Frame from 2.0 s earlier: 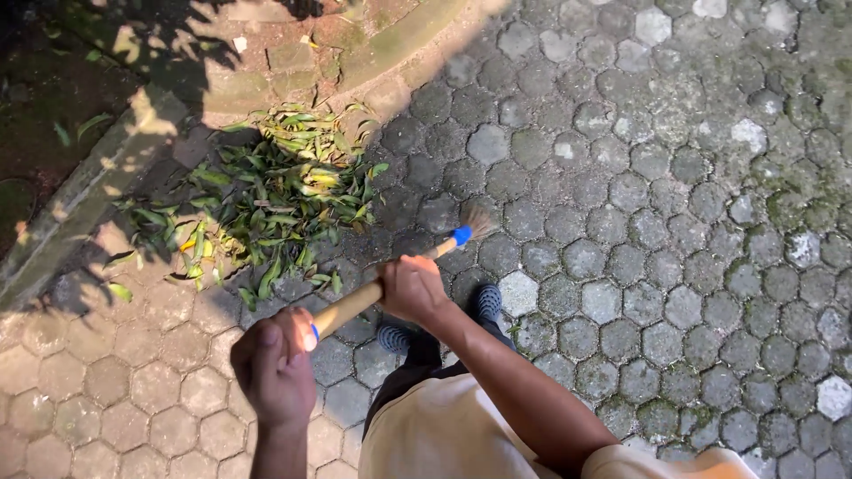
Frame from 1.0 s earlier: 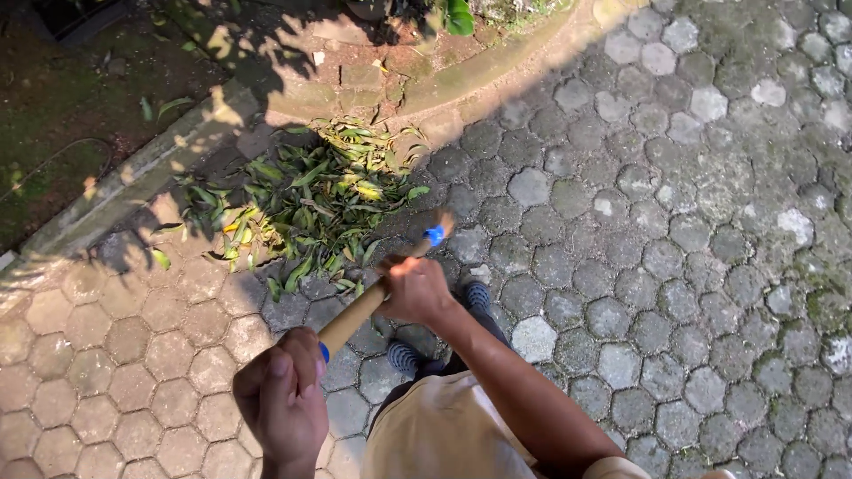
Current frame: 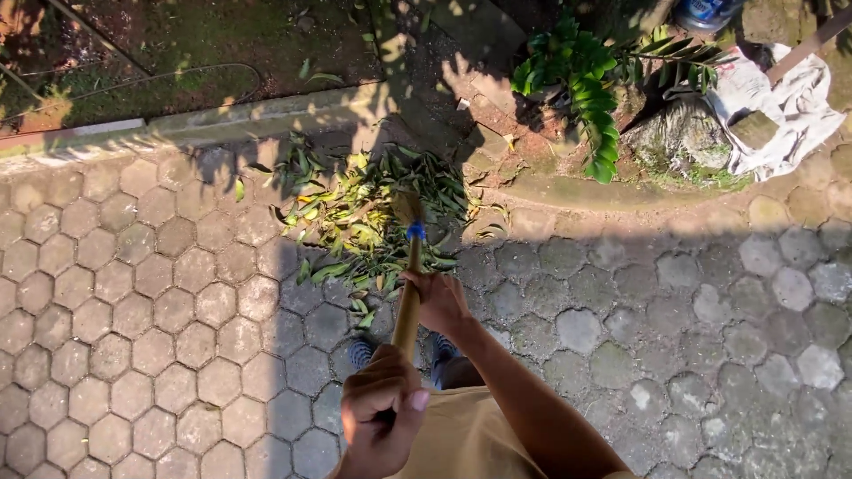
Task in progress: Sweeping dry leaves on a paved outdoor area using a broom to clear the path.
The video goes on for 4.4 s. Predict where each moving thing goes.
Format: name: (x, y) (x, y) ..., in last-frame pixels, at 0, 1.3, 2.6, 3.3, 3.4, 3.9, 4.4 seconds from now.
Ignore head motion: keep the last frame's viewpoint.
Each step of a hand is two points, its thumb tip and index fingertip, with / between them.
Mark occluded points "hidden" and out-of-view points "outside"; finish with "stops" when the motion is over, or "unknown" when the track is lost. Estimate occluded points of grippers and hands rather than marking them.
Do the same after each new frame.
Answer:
wooden broom with blue collar: (410, 295) (428, 293) (325, 299) (311, 306) (306, 306) (343, 308) (207, 317)
pile of green and yellow leaves: (375, 213) (361, 185) (347, 195) stops
left hand: (425, 387)/(397, 419) (404, 298)/(383, 338) (284, 353)/(282, 400) (311, 370)/(307, 414) (300, 382)/(295, 425) (320, 321)/(309, 348) (147, 353)/(133, 384)
right hand: (404, 293)/(400, 278) (436, 302)/(434, 295) (334, 302)/(353, 295) (319, 305)/(316, 293) (315, 301)/(308, 289) (366, 315)/(358, 309) (256, 337)/(242, 320)

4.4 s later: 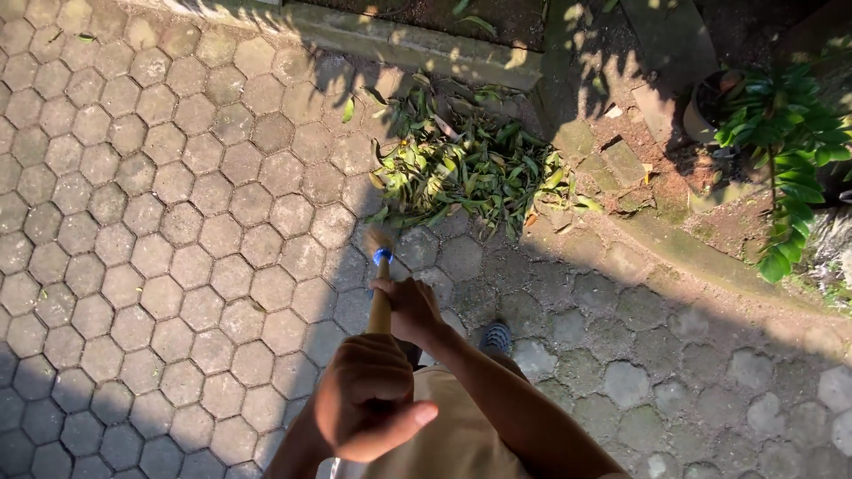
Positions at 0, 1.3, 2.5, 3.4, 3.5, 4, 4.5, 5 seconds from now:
wooden broom with blue collar: (381, 301) (319, 52) outside outside outside outside outside outside
pile of green and yellow leaves: (462, 166) (475, 134) (479, 160) stops
left hand: (433, 409)/(379, 411) outside/(200, 37) outside outside outside outside outside outside
right hand: (381, 310)/(369, 285) (340, 114)/(343, 95) outside outside outside outside outside outside

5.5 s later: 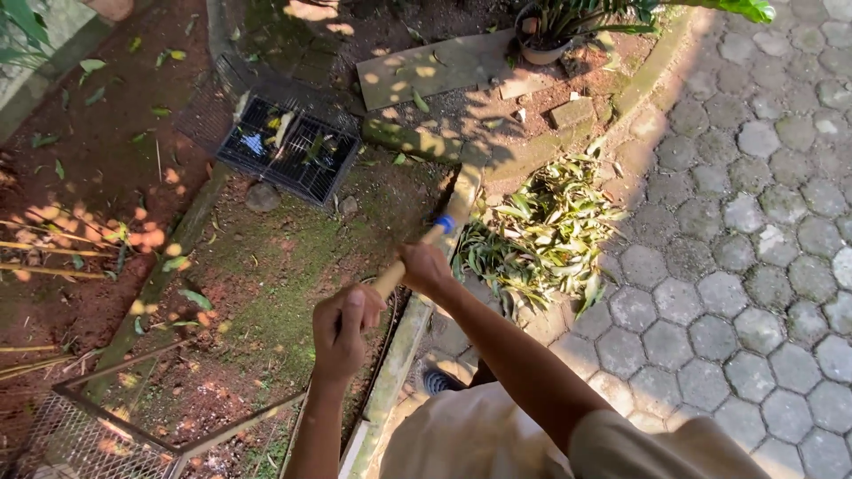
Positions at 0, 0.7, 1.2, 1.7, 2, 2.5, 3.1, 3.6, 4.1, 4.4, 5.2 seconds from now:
wooden broom with blue collar: (402, 267) (392, 179) (403, 126) (391, 133) (377, 120) (383, 124) (380, 115) (370, 115) (368, 130) (384, 147) (398, 165)
left hand: (353, 298)/(372, 326) (436, 211)/(435, 241) (428, 117)/(431, 148) (403, 121)/(405, 150) (407, 70)/(404, 120) (396, 110)/(400, 158) (408, 107)/(406, 144) (390, 105)/(392, 145) (347, 96)/(352, 143) (332, 103)/(342, 140) (351, 179)/(359, 218)
right hand: (407, 271)/(400, 266) (383, 201)/(374, 194) (392, 157)/(391, 148) (380, 159)/(376, 159) (365, 176)/(358, 163) (372, 175)/(366, 162) (365, 149)/(365, 144) (357, 153)/(357, 148) (357, 172)/(360, 165) (383, 181)/(380, 178) (398, 180)/(400, 180)

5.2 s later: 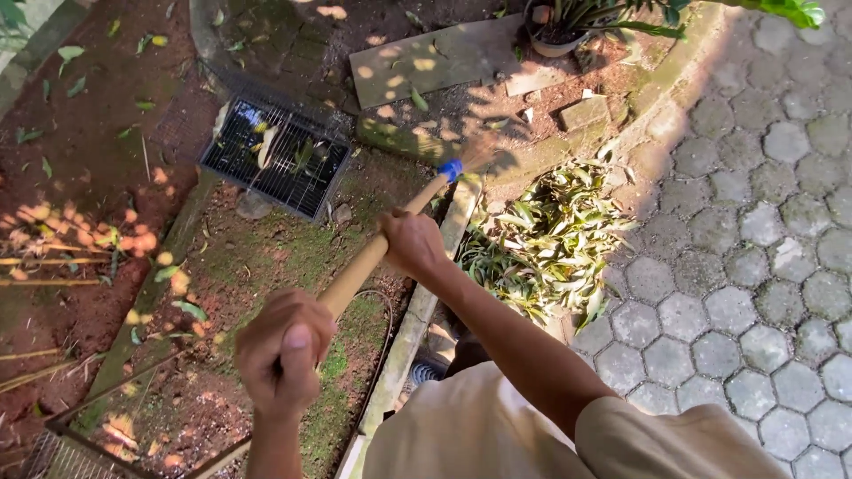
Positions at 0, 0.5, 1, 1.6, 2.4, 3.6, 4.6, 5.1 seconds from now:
wooden broom with blue collar: (377, 247) (385, 237) (404, 211) (399, 218) (365, 200) (382, 123) (392, 37) (414, 60)
left hand: (302, 334)/(318, 358) (319, 296)/(327, 325) (375, 243)/(382, 270) (355, 223)/(366, 260) (237, 238)/(260, 269) (406, 161)/(401, 190) (352, 34)/(367, 84) (385, 25)/(390, 74)
right hand: (384, 236)/(385, 238) (385, 240)/(388, 240) (397, 223)/(396, 224) (399, 231)/(398, 228) (388, 179)/(390, 186) (371, 146)/(368, 129) (390, 66)/(384, 60) (407, 84)/(406, 74)

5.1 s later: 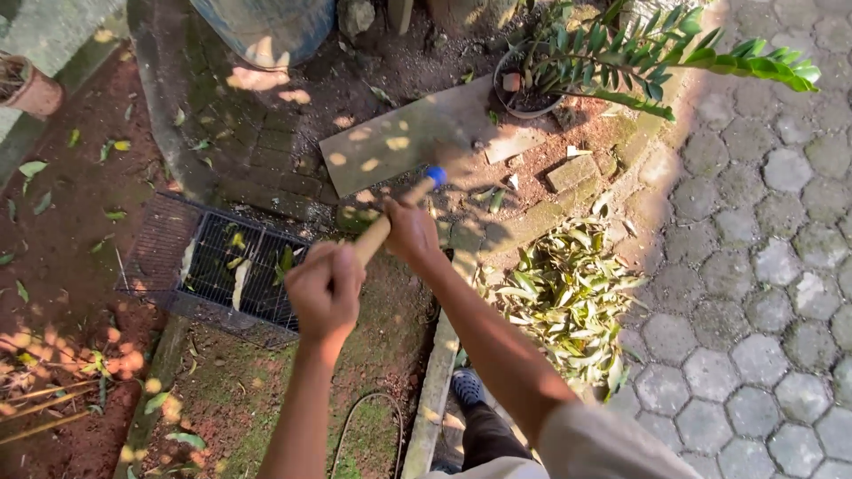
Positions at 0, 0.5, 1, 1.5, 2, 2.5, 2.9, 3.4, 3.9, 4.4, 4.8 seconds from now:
wooden broom with blue collar: (386, 224) (443, 271) (473, 294) (453, 322) (441, 376) (405, 364) (386, 431) (377, 469) (396, 425) (395, 434) outside
left hand: (344, 251)/(360, 291) (431, 340)/(430, 363) (468, 410)/(469, 418) (421, 462)/outside outside outside outside outside outside outside outside
right hand: (382, 222)/(380, 210) (423, 268)/(427, 254) (449, 273)/(451, 266) (442, 305)/(436, 290) (436, 337)/(434, 326) (394, 333)/(395, 332) (374, 388)/(371, 381) (375, 403)/(373, 389) (392, 377)/(396, 371) (386, 405)/(378, 396) (372, 447)/(363, 440)

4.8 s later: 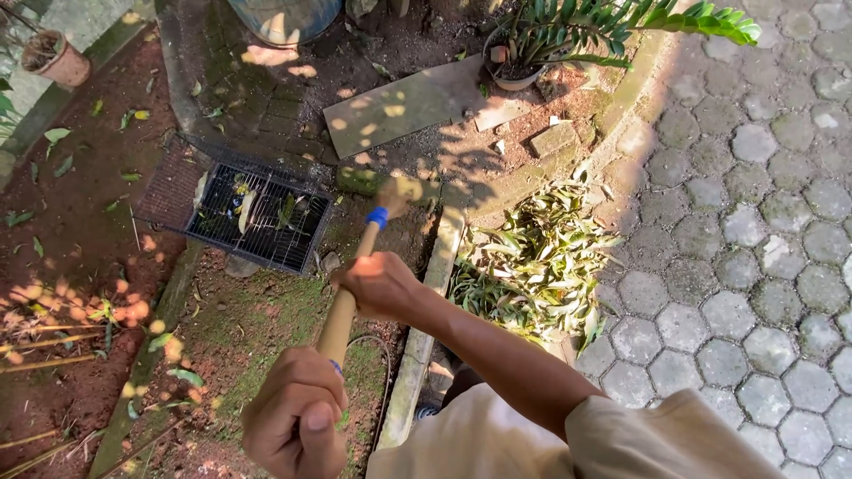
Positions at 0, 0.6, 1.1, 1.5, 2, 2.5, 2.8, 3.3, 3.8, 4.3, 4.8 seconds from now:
wooden broom with blue collar: (349, 285) (382, 282) (389, 264) (391, 218) (382, 198) (405, 210) (434, 242) (464, 296) outside outside outside
pile of green and yellow leaves: (535, 269) (535, 269) (535, 269) (535, 269) (535, 269) (535, 269) (535, 269) (535, 269) (535, 269) outside outside
left hand: (322, 398)/(341, 411) (355, 381)/(352, 410) (357, 334)/(354, 365) (394, 260)/(387, 290) (392, 264)/(377, 296) (388, 268)/(374, 304) (426, 282)/(407, 306) (464, 343)/(439, 372) outside outside outside
right hand: (349, 297)/(342, 289) (383, 291)/(373, 288) (389, 267)/(388, 264) (388, 225)/(383, 221) (370, 206)/(369, 199) (399, 219)/(399, 209) (426, 250)/(423, 239) (457, 293)/(450, 280) (483, 451)/(487, 438) outside/(494, 478) outside

